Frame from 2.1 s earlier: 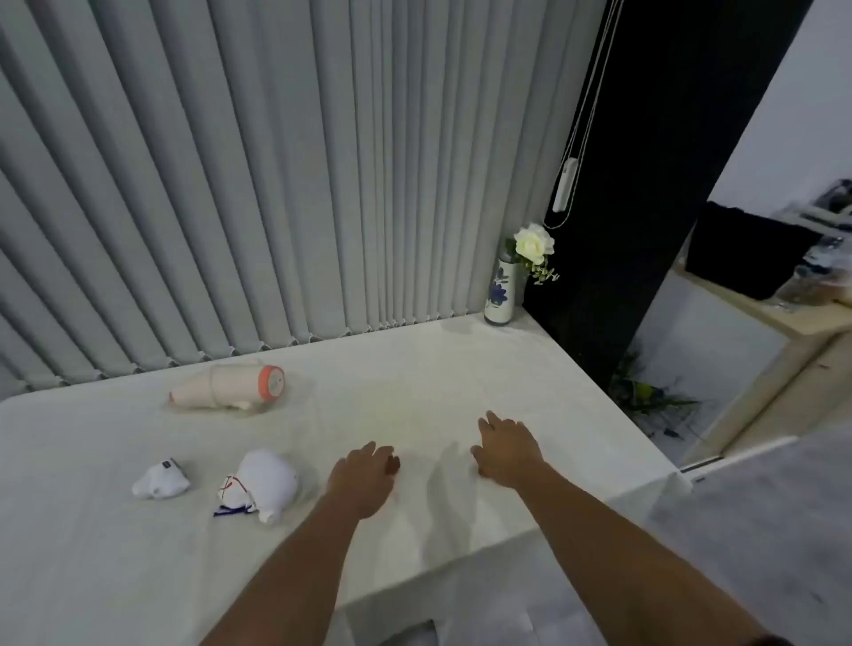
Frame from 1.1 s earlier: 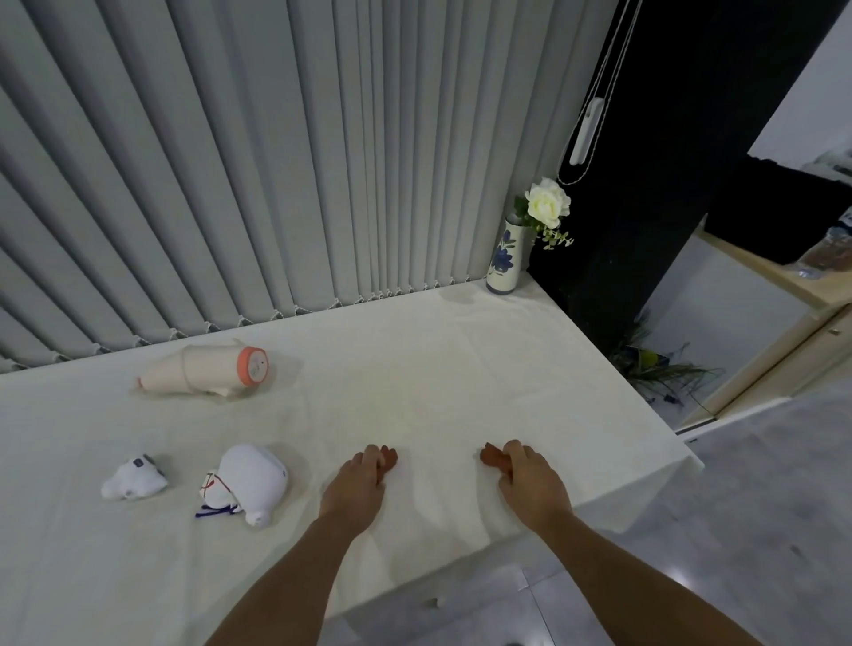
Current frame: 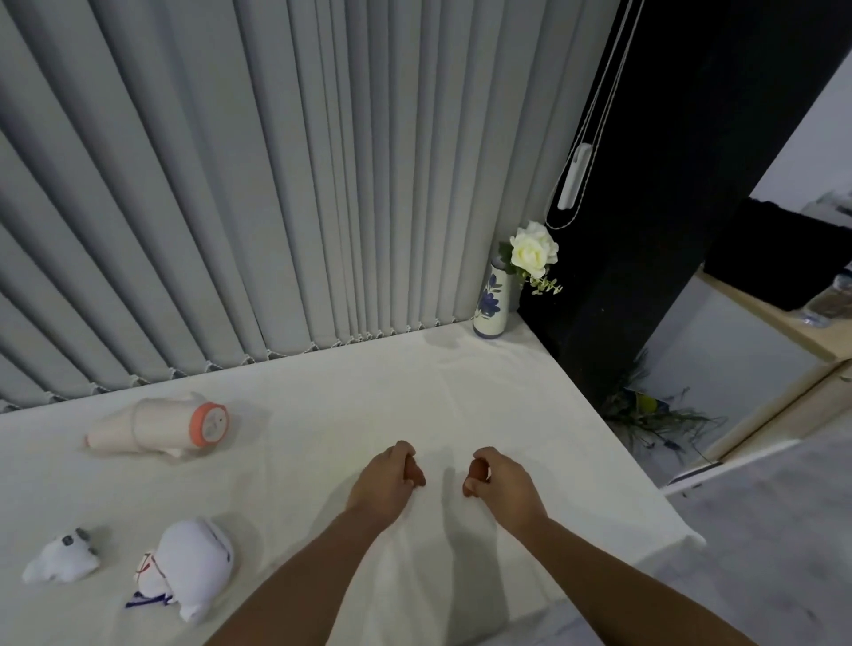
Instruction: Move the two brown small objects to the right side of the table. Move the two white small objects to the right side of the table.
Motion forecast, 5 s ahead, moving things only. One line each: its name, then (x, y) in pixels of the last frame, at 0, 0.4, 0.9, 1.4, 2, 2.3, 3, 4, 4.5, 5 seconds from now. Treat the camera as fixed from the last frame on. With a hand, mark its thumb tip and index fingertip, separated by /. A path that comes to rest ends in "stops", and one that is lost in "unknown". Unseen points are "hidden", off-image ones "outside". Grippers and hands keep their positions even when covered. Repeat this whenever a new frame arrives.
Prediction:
small brown figurine: (414, 473) (456, 454) (475, 441) stops
small brown figurine: (475, 476) (498, 449) stops
small white figurine: (63, 558) (63, 558) (63, 558) (63, 558) (63, 558) (63, 558) (63, 558) (102, 541) (133, 526) (295, 462)
white figurine with purple ribbon: (185, 566) (185, 566) (185, 566) (185, 566) (185, 566) (185, 566) (185, 566) (186, 538) (233, 504) (347, 463)
left hand: (399, 485)/(413, 461) (446, 462)/(459, 437) (463, 444)/(479, 434) (466, 441)/(480, 426) (414, 446)/(408, 411) (314, 473)/(309, 441) (46, 592)/(48, 546) (71, 561)/(89, 541) (117, 541)/(123, 522) (281, 470)/(287, 453)
right hand: (475, 484)/(471, 466) (500, 456)/(497, 436) (499, 448)/(498, 439) (489, 450)/(495, 437) (465, 452)/(471, 418) (363, 469)/(374, 432) (107, 617)/(149, 554) (147, 550)/(182, 517) (213, 513)/(226, 484) (337, 473)/(336, 448)

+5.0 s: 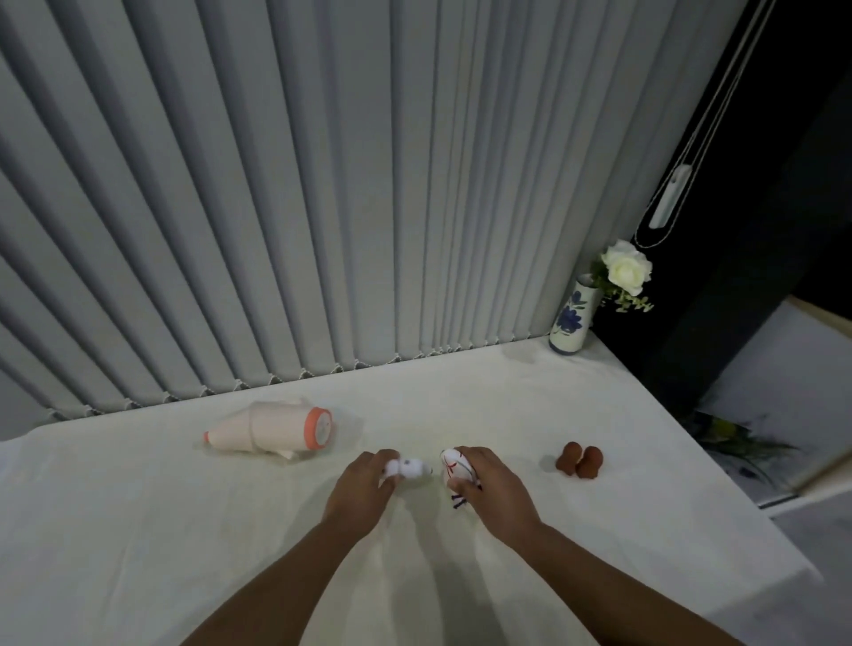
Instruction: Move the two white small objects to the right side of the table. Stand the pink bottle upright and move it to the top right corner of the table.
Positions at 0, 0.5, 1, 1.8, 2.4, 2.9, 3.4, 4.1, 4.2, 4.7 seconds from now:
small white figurine: (405, 469) (460, 446) (471, 437) stops
white figurine with purple ribbon: (461, 472) (508, 449) (511, 440) (522, 446) stops
pink doll-shaped bottle: (270, 429) (270, 429) (270, 429) (270, 429) (270, 429) (257, 430) (270, 441) (292, 454) (294, 458) (292, 465)
left hand: (396, 476)/(399, 459) (458, 448)/(452, 432) (474, 432)/(465, 421) (421, 441)/(418, 418) (195, 472)/(180, 471) (225, 415)/(215, 439) (246, 407)/(214, 414) (276, 426)/(236, 395) (288, 432)/(240, 400) (285, 451)/(277, 438)
right hand: (453, 481)/(449, 457) (512, 451)/(502, 443) (513, 439)/(504, 428) (498, 437)/(504, 402) (263, 419)/(279, 387) (258, 426)/(285, 397) (279, 469)/(290, 425) (307, 463)/(294, 430) (309, 468)/(297, 433) (305, 457)/(299, 434)

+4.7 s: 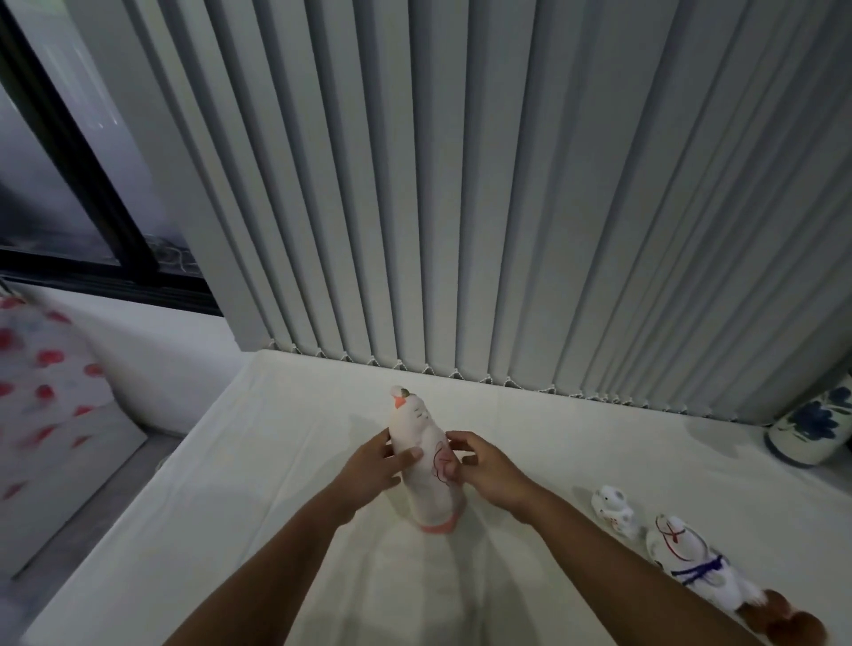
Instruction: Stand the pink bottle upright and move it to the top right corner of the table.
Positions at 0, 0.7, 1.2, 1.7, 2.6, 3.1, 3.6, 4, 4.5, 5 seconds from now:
pink doll-shaped bottle: (426, 464) (458, 451) (554, 438) (554, 445) (546, 445) (601, 413) (743, 413) (775, 412) (760, 405) (761, 399)
left hand: (425, 451)/(421, 433) (457, 436)/(463, 412) (541, 434)/(548, 405) (554, 450)/(558, 415) (531, 455)/(545, 429) (584, 426)/(597, 388) (743, 436)/(747, 385) (772, 438)/(771, 395) (761, 427)/(759, 392) (747, 417)/(749, 380)
right hand: (440, 463)/(440, 438) (455, 446)/(473, 420) (554, 456)/(572, 414) (563, 469)/(579, 434) (546, 467)/(568, 428) (599, 433)/(622, 392) (753, 451)/(777, 393) (801, 442)/(818, 403) (773, 431)/(789, 396) (771, 417)/(801, 392)

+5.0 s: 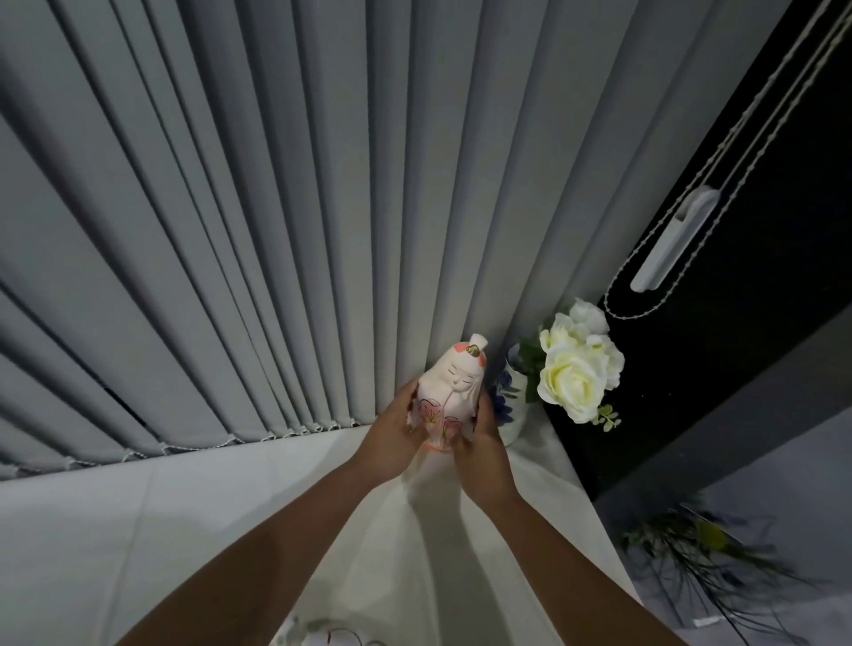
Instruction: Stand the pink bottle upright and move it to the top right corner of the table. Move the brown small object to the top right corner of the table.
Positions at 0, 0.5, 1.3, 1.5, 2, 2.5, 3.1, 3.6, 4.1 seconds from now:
small brown figurine: outside outside outside outside outside outside (520, 525) (522, 496) (526, 499)
small brown figurine: outside outside outside outside outside (546, 642) (558, 509) (546, 495) (547, 497)
left hand: (431, 425)/(431, 379) (433, 471)/(434, 428) outside outside outside outside/(495, 634) (531, 539)/(513, 508) (524, 503)/(516, 481) (528, 508)/(520, 486)
right hand: (451, 420)/(477, 381) (449, 467)/(478, 411) outside outside outside outside/(541, 641) (577, 520)/(559, 500) (568, 500)/(548, 483) (575, 506)/(553, 496)

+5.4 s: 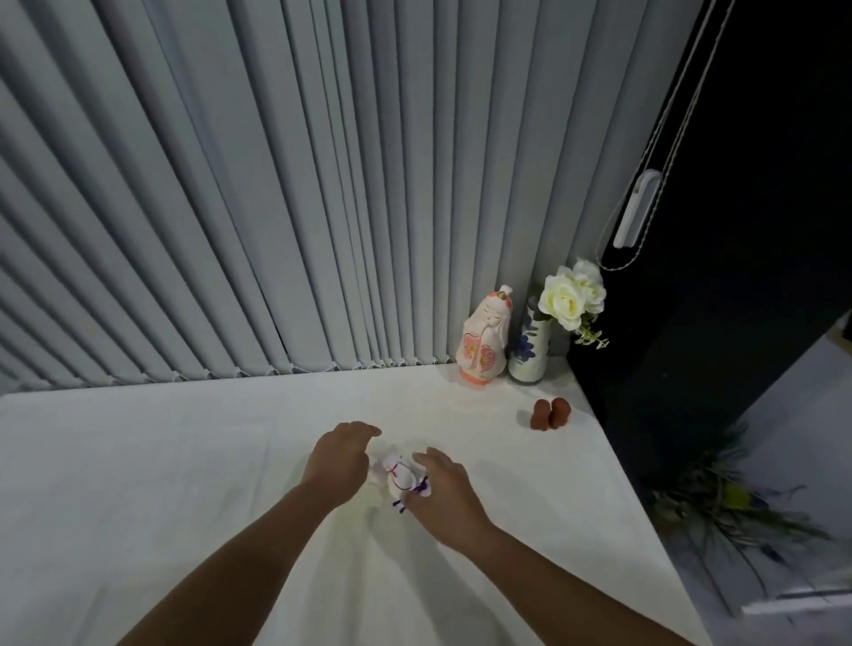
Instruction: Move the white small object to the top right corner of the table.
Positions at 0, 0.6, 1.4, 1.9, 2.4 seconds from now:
small white figurine: hidden (369, 462) (434, 381) stops
white figurine with purple ribbon: (406, 481) (399, 483) (470, 399) stops
left hand: (355, 458)/(376, 432) (351, 458)/(372, 445) (417, 379)/(432, 366) (419, 388)/(436, 372) (414, 391)/(422, 362)
right hand: (406, 494)/(410, 461) (392, 498)/(396, 478) (472, 390)/(471, 370) (477, 399)/(473, 376) (468, 392)/(473, 361)

